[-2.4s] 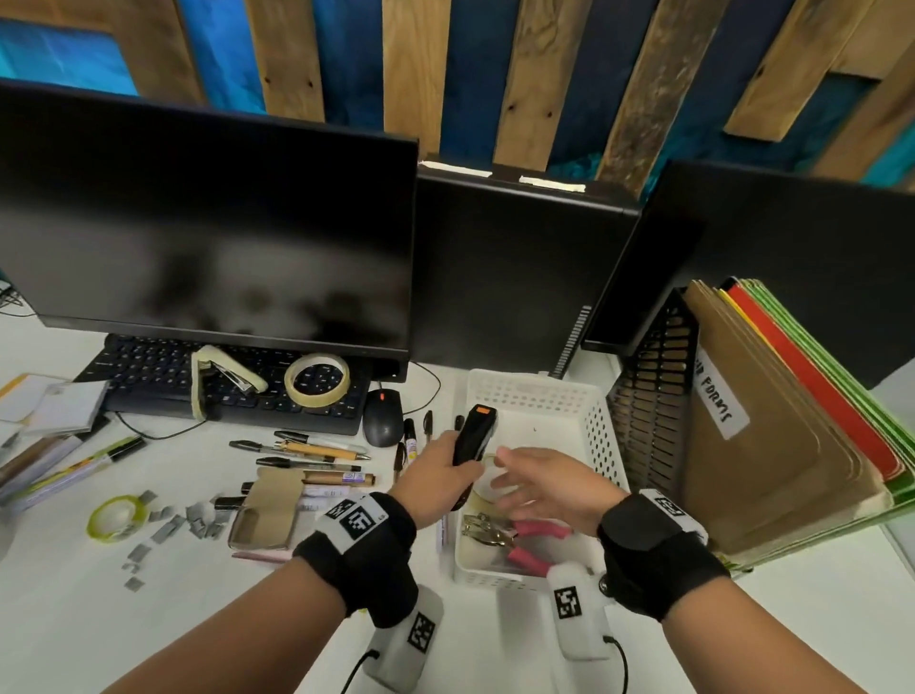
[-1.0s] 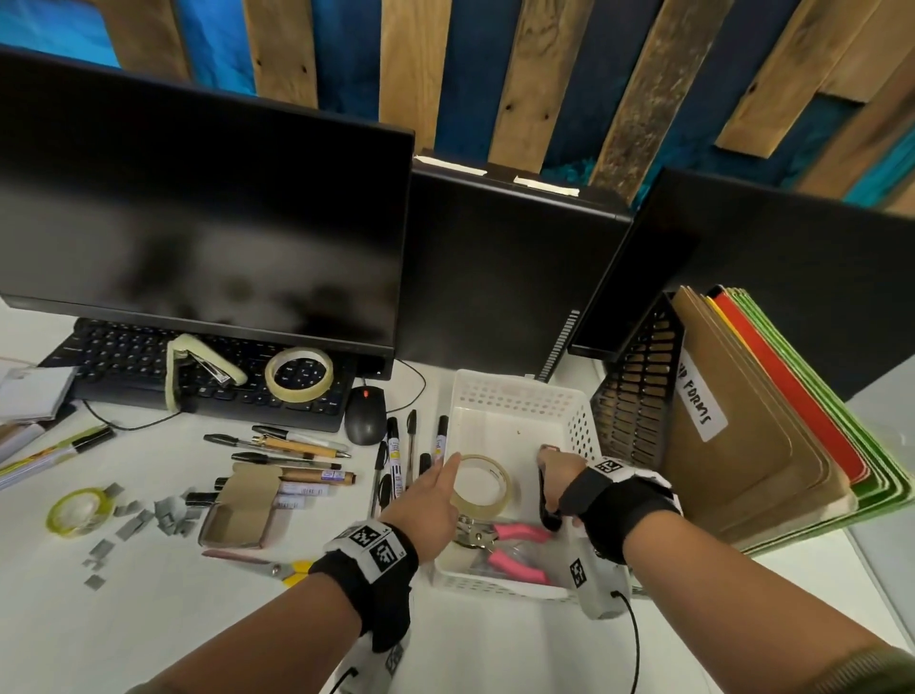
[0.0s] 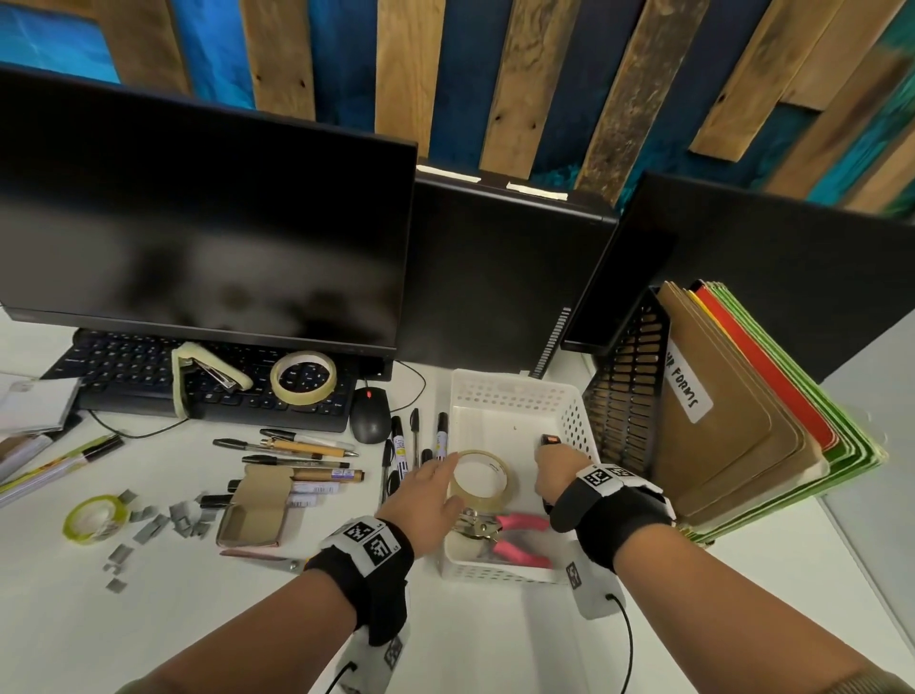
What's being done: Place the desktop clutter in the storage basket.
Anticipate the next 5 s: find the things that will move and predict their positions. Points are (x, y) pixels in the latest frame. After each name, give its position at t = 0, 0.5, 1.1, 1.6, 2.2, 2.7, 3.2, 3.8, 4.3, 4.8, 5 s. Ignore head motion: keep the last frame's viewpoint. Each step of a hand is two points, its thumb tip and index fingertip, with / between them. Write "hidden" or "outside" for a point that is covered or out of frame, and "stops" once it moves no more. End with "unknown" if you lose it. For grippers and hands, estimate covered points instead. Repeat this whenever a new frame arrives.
beige stapler: (204, 368) (204, 368) (204, 368) (204, 368) (197, 377) (243, 407) (358, 436) (520, 446) (524, 476) (529, 486) (521, 463)
left hand: (461, 492)/(455, 448) (337, 466)/(342, 448) (148, 489)/(155, 469) (177, 404)/(166, 403) (170, 407)/(171, 416) (211, 444)/(219, 443) (331, 479)/(349, 466) (447, 494)/(460, 462) (462, 484)/(464, 446) stops
right hand: (547, 480)/(544, 473) (424, 436)/(422, 422) (272, 471)/(273, 454) (237, 432)/(247, 399) (203, 406)/(222, 396) (236, 391)/(248, 398) (317, 453)/(366, 442) (513, 465)/(531, 419) (532, 504)/(529, 482) (526, 477)/(524, 480) (531, 471)/(534, 470)

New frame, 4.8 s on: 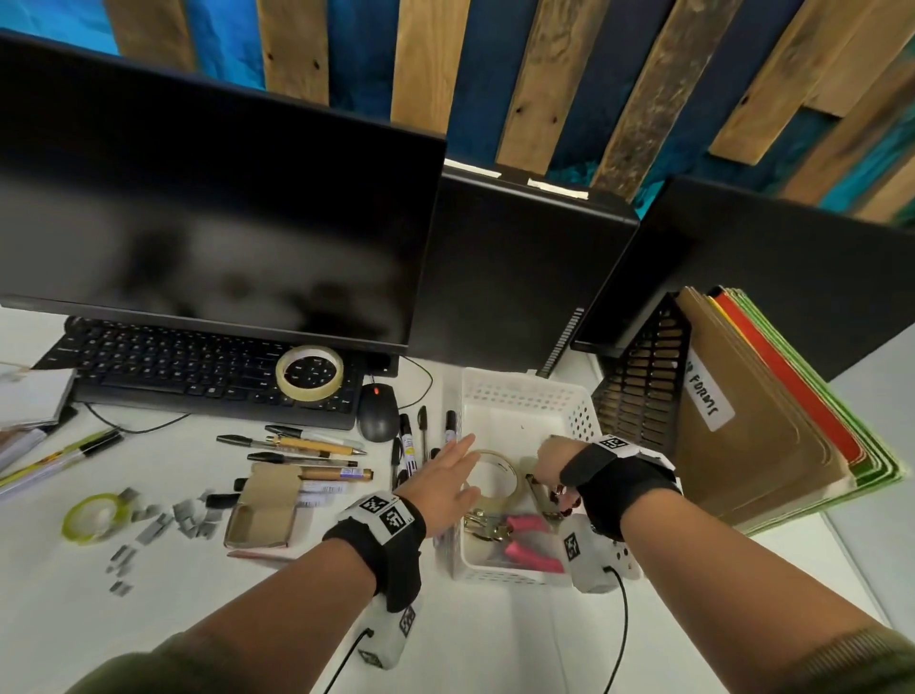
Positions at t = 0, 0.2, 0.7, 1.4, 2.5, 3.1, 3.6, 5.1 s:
beige stapler: (543, 489) (534, 466) (531, 461) (522, 461) stops
bunch of loose staple strips: (170, 522) (170, 522) (170, 522) (170, 522) (170, 522) (184, 521) (207, 512) (211, 516)
left hand: (477, 486)/(480, 447) (475, 487)/(479, 447) (473, 485)/(479, 447) (380, 452)/(387, 427) (159, 516)/(182, 498) (187, 522)/(204, 511) (205, 515)/(223, 509) (193, 524)/(202, 525)
right hand: (539, 479)/(539, 483) (543, 473)/(546, 473) (534, 486)/(539, 458) (438, 421)/(440, 411) (213, 532)/(208, 514) (196, 539)/(202, 537) (243, 512)/(255, 513) (230, 525)/(241, 526)

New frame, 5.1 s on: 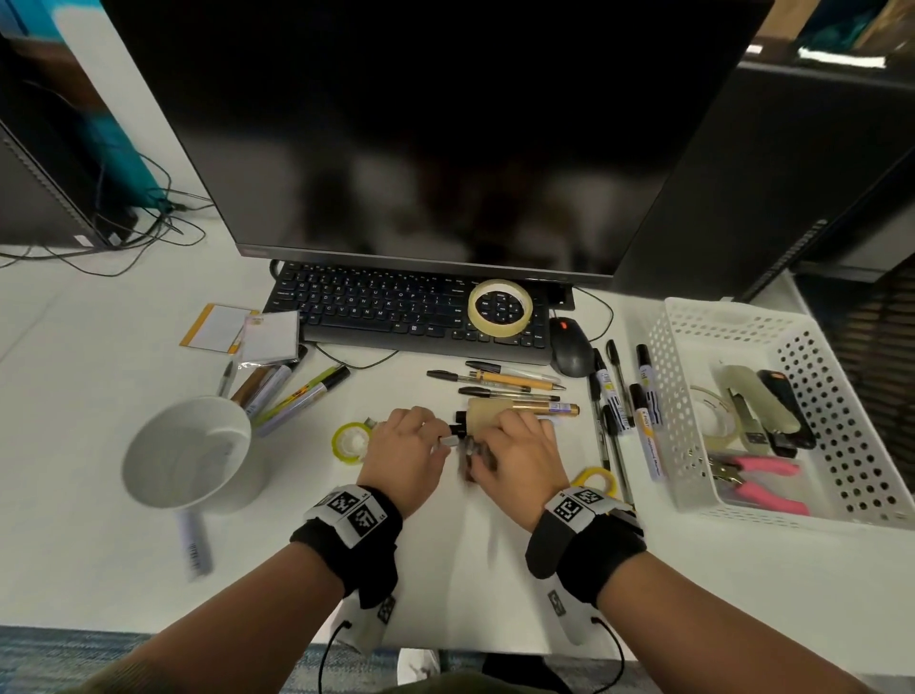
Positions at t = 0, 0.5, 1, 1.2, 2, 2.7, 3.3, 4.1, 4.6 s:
bunch of loose staple strips: (462, 446) (486, 452) hidden hidden hidden hidden (492, 453) (482, 461) (482, 461)
left hand: (442, 452)/(441, 452) (468, 461)/(467, 455) (402, 462)/(399, 456) (411, 445)/(409, 424) (423, 432)/(422, 419) (415, 435)/(408, 438) (480, 449)/(490, 427) (373, 484)/(380, 470) (388, 477)/(390, 450)
right hand: (475, 454)/(479, 455) (492, 455)/(491, 442) (453, 457)/(448, 455) (457, 465)/(453, 463) (472, 444)/(476, 439) (427, 431)/(430, 433) (497, 461)/(496, 442) (397, 502)/(394, 478) (412, 487)/(415, 488)

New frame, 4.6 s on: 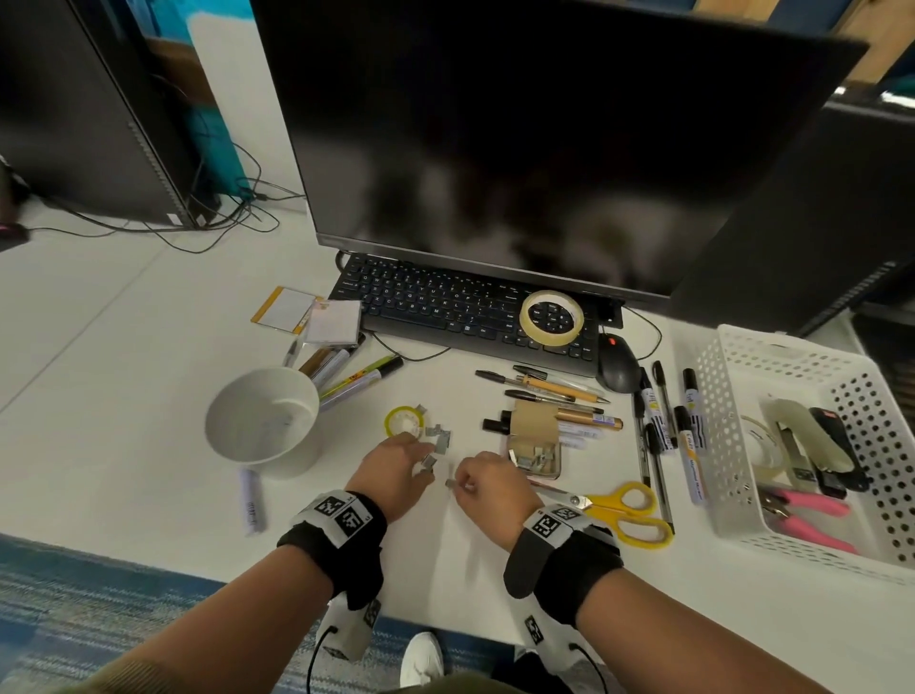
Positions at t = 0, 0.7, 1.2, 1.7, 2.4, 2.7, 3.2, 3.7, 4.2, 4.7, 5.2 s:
left hand: (433, 465)/(436, 441) (488, 441)/(492, 438) (510, 433)/(516, 432) (434, 437)/(443, 425) (453, 438)/(472, 424) (456, 448)/(474, 425) (487, 449)/(489, 444) (512, 448)/(512, 433) (420, 439)/(433, 426) (409, 419)/(416, 407) (423, 419)/(424, 400)
right hand: (456, 477)/(457, 479) (542, 455)/(540, 449) (538, 453)/(531, 445) (464, 466)/(460, 451) (466, 449)/(462, 442) (512, 441)/(514, 444) (541, 449)/(540, 444) (534, 448)/(528, 445) (457, 449)/(449, 430) (436, 435)/(422, 420) (472, 439)/(457, 442)

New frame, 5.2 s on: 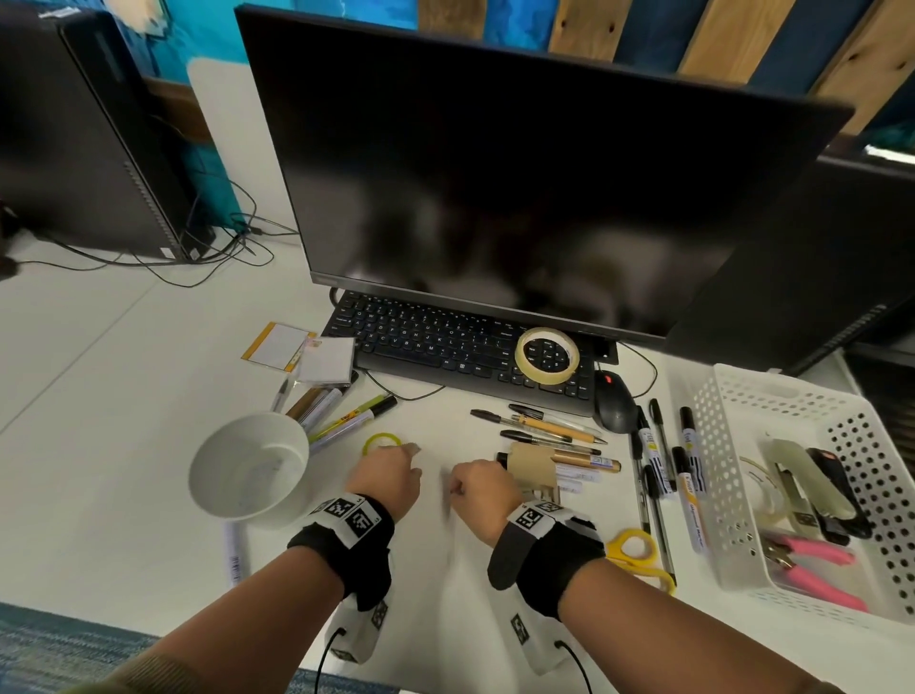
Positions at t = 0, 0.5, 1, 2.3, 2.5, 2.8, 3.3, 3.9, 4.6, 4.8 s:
small cardboard staple box: (533, 475) (533, 475) (540, 491) (526, 491) (528, 494) (529, 501) (520, 500) (513, 498) (563, 490) (629, 487)
small yellow tape roll: (382, 445) (382, 445) (382, 445) (382, 445) (382, 445) (382, 445) (382, 445) (426, 447) (473, 449) (547, 455)
left hand: (416, 463)/(418, 441) (459, 468)/(460, 475) (509, 481)/(513, 474) (501, 520)/(490, 467) (505, 519)/(502, 475) (505, 517)/(504, 474) (508, 516)/(505, 479) (405, 462)/(396, 428) (469, 452)/(460, 413) (539, 462)/(533, 419)
right hand: (467, 484)/(451, 486) (530, 480)/(531, 485) (555, 487)/(556, 472) (536, 474)/(539, 438) (531, 456)/(534, 455) (521, 511)/(529, 492) (517, 519)/(522, 513) (512, 507)/(506, 477) (551, 493)/(553, 467) (598, 492)/(607, 475)

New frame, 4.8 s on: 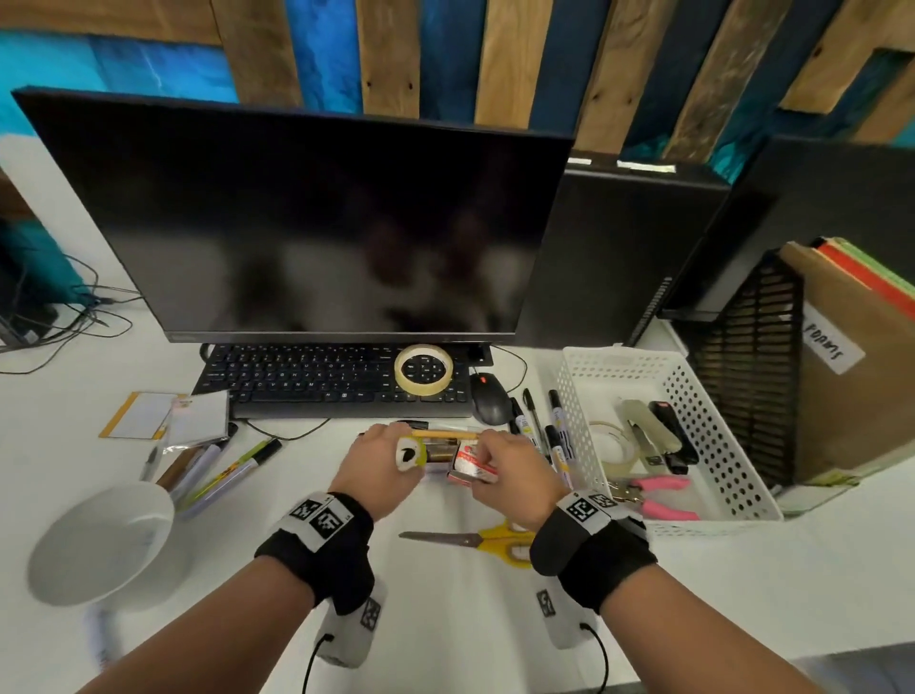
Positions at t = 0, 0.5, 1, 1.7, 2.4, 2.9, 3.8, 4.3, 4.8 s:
small cardboard staple box: (473, 462) (651, 453) (706, 469) (696, 451) (619, 381) (581, 388) (586, 388) stops
small yellow tape roll: (410, 454) (577, 453) (640, 463) (627, 447) (609, 446) stops
left hand: (419, 465)/(410, 428) (590, 468)/(579, 422) (656, 480)/(644, 431) (621, 450)/(608, 441) (593, 425)/(575, 383) (598, 438)/(578, 388) (500, 431)/(497, 412) (399, 478)/(405, 461) (355, 456)/(359, 439)
right hand: (472, 478)/(479, 461) (646, 470)/(662, 455) (701, 483)/(723, 472) (697, 462)/(708, 448) (615, 388)/(626, 373) (588, 398)/(589, 391) (550, 367)/(546, 362) (484, 454)/(478, 448) (466, 525)/(460, 517)

